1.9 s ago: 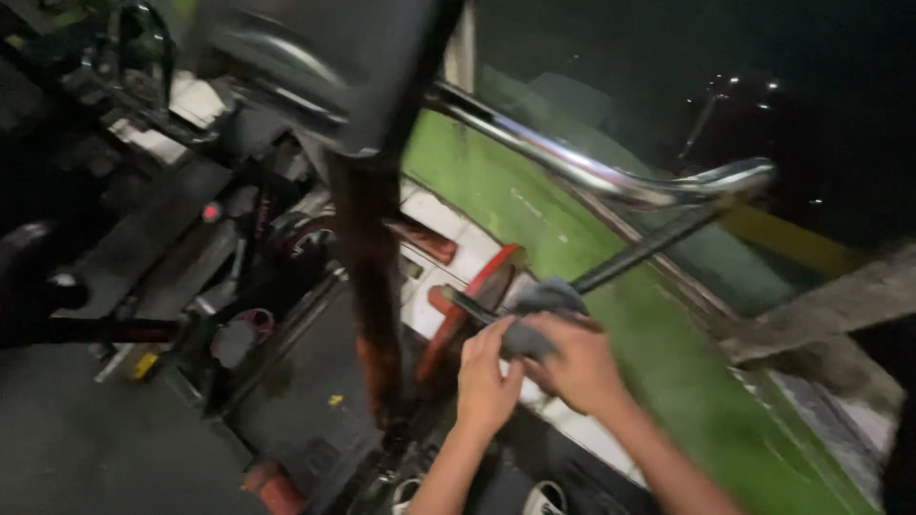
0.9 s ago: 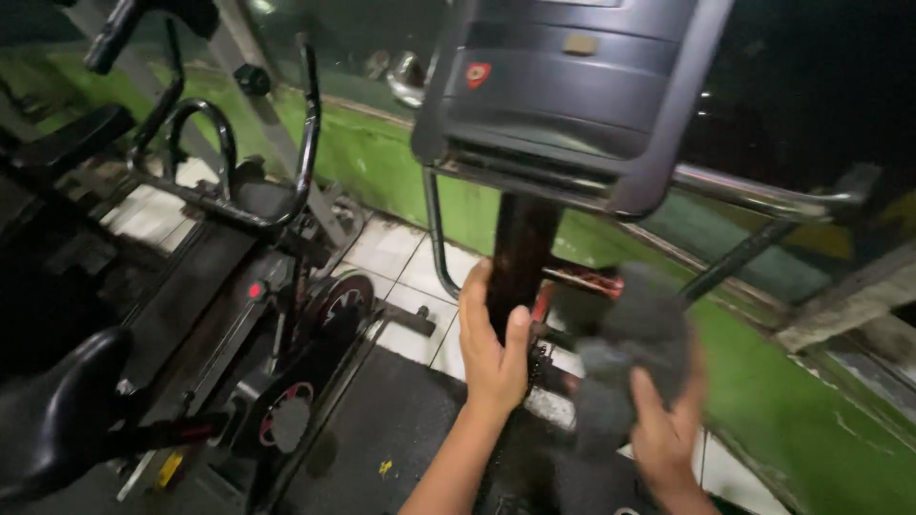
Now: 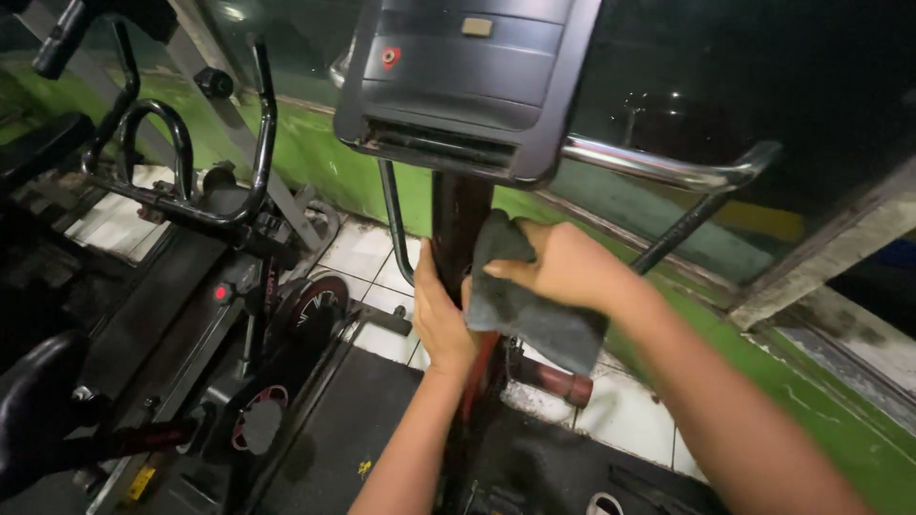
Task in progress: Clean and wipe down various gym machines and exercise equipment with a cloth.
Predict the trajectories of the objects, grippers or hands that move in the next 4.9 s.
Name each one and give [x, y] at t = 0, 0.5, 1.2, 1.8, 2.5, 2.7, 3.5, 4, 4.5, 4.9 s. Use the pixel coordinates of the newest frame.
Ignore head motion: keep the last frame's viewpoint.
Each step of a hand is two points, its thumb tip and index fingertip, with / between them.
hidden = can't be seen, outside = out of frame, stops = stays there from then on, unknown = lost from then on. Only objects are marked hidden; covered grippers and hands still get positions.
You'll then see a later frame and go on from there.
gray cleaning cloth: [527, 298] [571, 376] [597, 344] [552, 384] [429, 426] [420, 474] outside outside [179, 486] [217, 445]
left hand: [468, 276]/[419, 243] [488, 350]/[429, 322] [548, 441]/[518, 402] [471, 466]/[449, 425] [411, 504]/[393, 441] [393, 506]/[360, 451] outside outside [117, 472]/[153, 450] [137, 422]/[152, 391]
right hand: [493, 276]/[520, 243] [583, 362]/[583, 333] [579, 383]/[565, 334] [573, 386]/[565, 363] [449, 401]/[450, 383] [452, 448]/[441, 432] [537, 495]/[506, 496] outside/[409, 469] [215, 508]/[249, 463] [264, 472]/[288, 451]

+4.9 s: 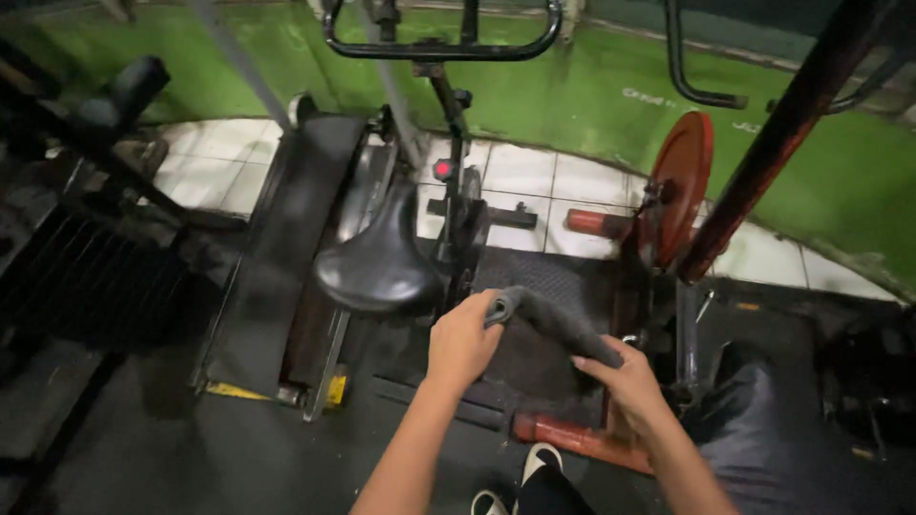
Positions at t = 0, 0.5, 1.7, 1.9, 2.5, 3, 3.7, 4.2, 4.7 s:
gray cleaning cloth: [548, 340] [591, 266] outside outside outside outside outside outside outside
left hand: [499, 326]/[500, 297] [551, 215]/[538, 208] outside outside outside outside outside outside outside
right hand: [579, 361]/[579, 344] [628, 273]/[626, 269] outside outside outside outside outside outside outside

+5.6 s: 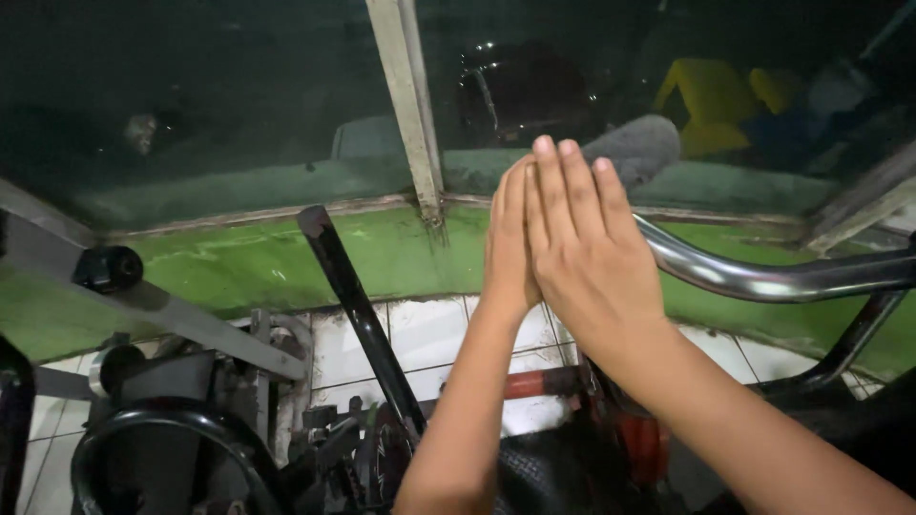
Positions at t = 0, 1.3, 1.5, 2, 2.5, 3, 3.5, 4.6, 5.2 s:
gray cleaning cloth: [615, 157] [541, 317] [543, 308] [500, 300] [557, 396] [530, 321] [575, 393] [348, 425] [339, 430]
left hand: [561, 205]/[540, 157] [534, 338]/[524, 308] [531, 344]/[501, 306] [498, 334]/[477, 316] [566, 446]/[555, 424] [537, 361]/[526, 348] [590, 430]/[572, 419] [224, 487]/[196, 472] [262, 488]/[233, 462]
right hand: [547, 236]/[535, 160] [567, 383]/[563, 327] [552, 363]/[575, 308] [524, 342]/[535, 294] [571, 454]/[576, 403] [540, 381]/[559, 335] [607, 442]/[599, 399] [311, 482]/[319, 461] [295, 508]/[300, 479]

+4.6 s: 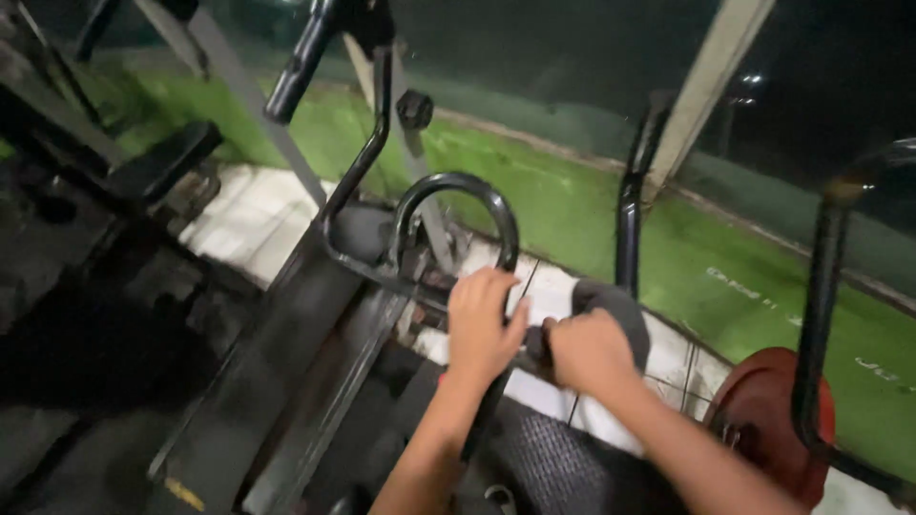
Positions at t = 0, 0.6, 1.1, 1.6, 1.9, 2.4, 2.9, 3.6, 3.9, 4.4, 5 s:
gray cleaning cloth: [604, 320] [599, 319] [567, 287] [569, 189] [574, 229] [583, 297] [469, 316] [442, 329] [443, 360] [467, 338] [536, 347]
left hand: [523, 303]/[512, 281] [541, 323]/[528, 292] [537, 306]/[534, 280] [558, 320]/[544, 269] [559, 316]/[535, 261] [561, 319]/[553, 280] [411, 320]/[390, 296] [419, 332]/[411, 313] [443, 369]/[416, 323] [445, 359]/[452, 326] [508, 362]/[493, 263]
right hand: [554, 347]/[560, 337] [533, 359]/[542, 340] [560, 359]/[548, 317] [540, 209]/[541, 179] [552, 264]/[549, 235] [557, 358]/[547, 329] [458, 370]/[434, 327] [447, 380]/[448, 327] [471, 352]/[472, 314] [504, 360]/[506, 327] [606, 346]/[608, 320]

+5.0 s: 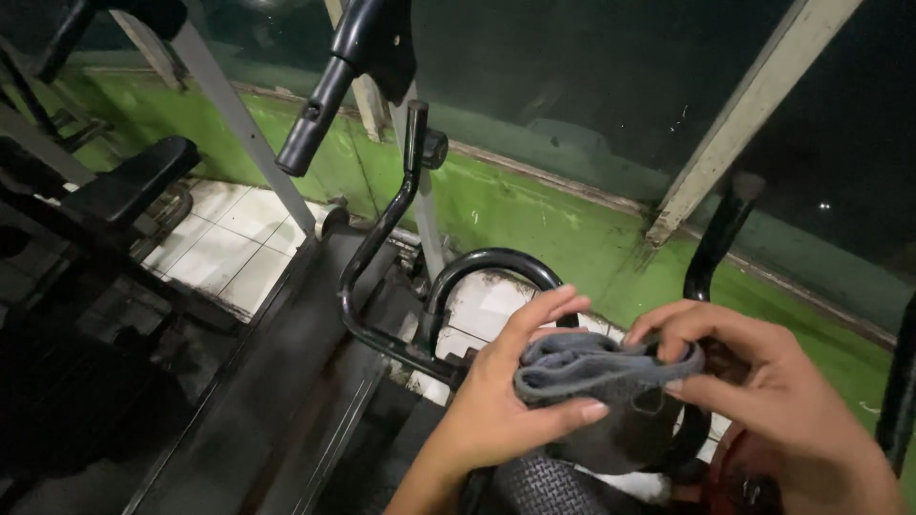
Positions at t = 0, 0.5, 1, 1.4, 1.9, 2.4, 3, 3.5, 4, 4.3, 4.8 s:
gray cleaning cloth: [608, 386] [491, 272] [472, 286] [484, 275] [565, 360] [712, 486] outside outside outside outside outside
left hand: [593, 408]/[566, 298] [454, 278]/[420, 257] [430, 314]/[415, 296] [413, 289]/[374, 257] [580, 387]/[567, 335] [737, 434]/[730, 397] outside outside outside outside outside
right hand: [673, 380]/[674, 353] [495, 317]/[522, 241] [423, 311]/[450, 279] [476, 294]/[463, 230] [583, 419]/[572, 354] [680, 492]/[679, 457] outside outside outside outside outside

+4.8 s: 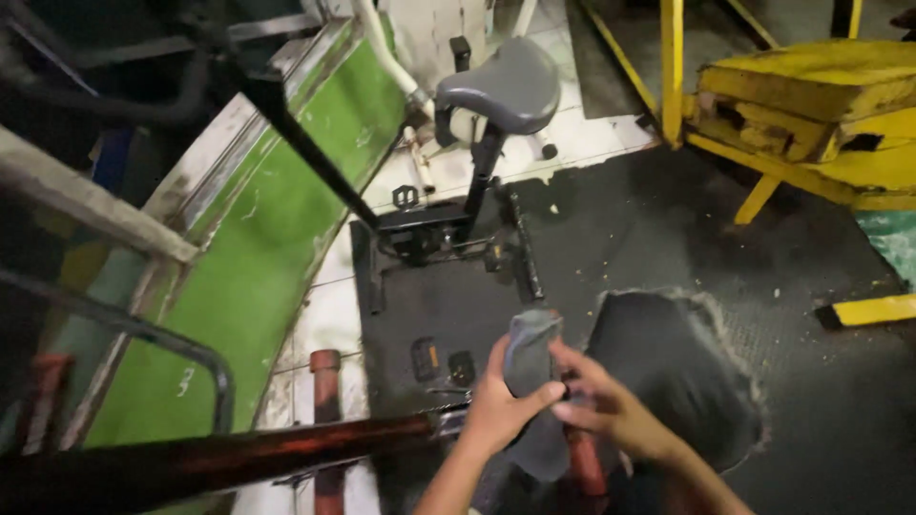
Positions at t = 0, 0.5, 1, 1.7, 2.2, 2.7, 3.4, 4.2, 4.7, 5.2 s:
gray cleaning cloth: [535, 389] [700, 195] [669, 252] [668, 213] [669, 41] outside outside outside [569, 37] [541, 37]
left hand: [556, 389]/[522, 338] [689, 204]/[652, 152] [683, 269]/[618, 240] [660, 215]/[641, 216] [688, 10]/[674, 6] outside outside/[551, 7] outside/[583, 5] [581, 44]/[575, 51] [543, 59]/[537, 62]
right hand: [559, 417]/[557, 349] [723, 204]/[702, 191] [692, 240]/[660, 222] [703, 196]/[680, 197] [690, 67]/[686, 75] outside outside outside [591, 25]/[574, 17] [556, 28]/[541, 18]

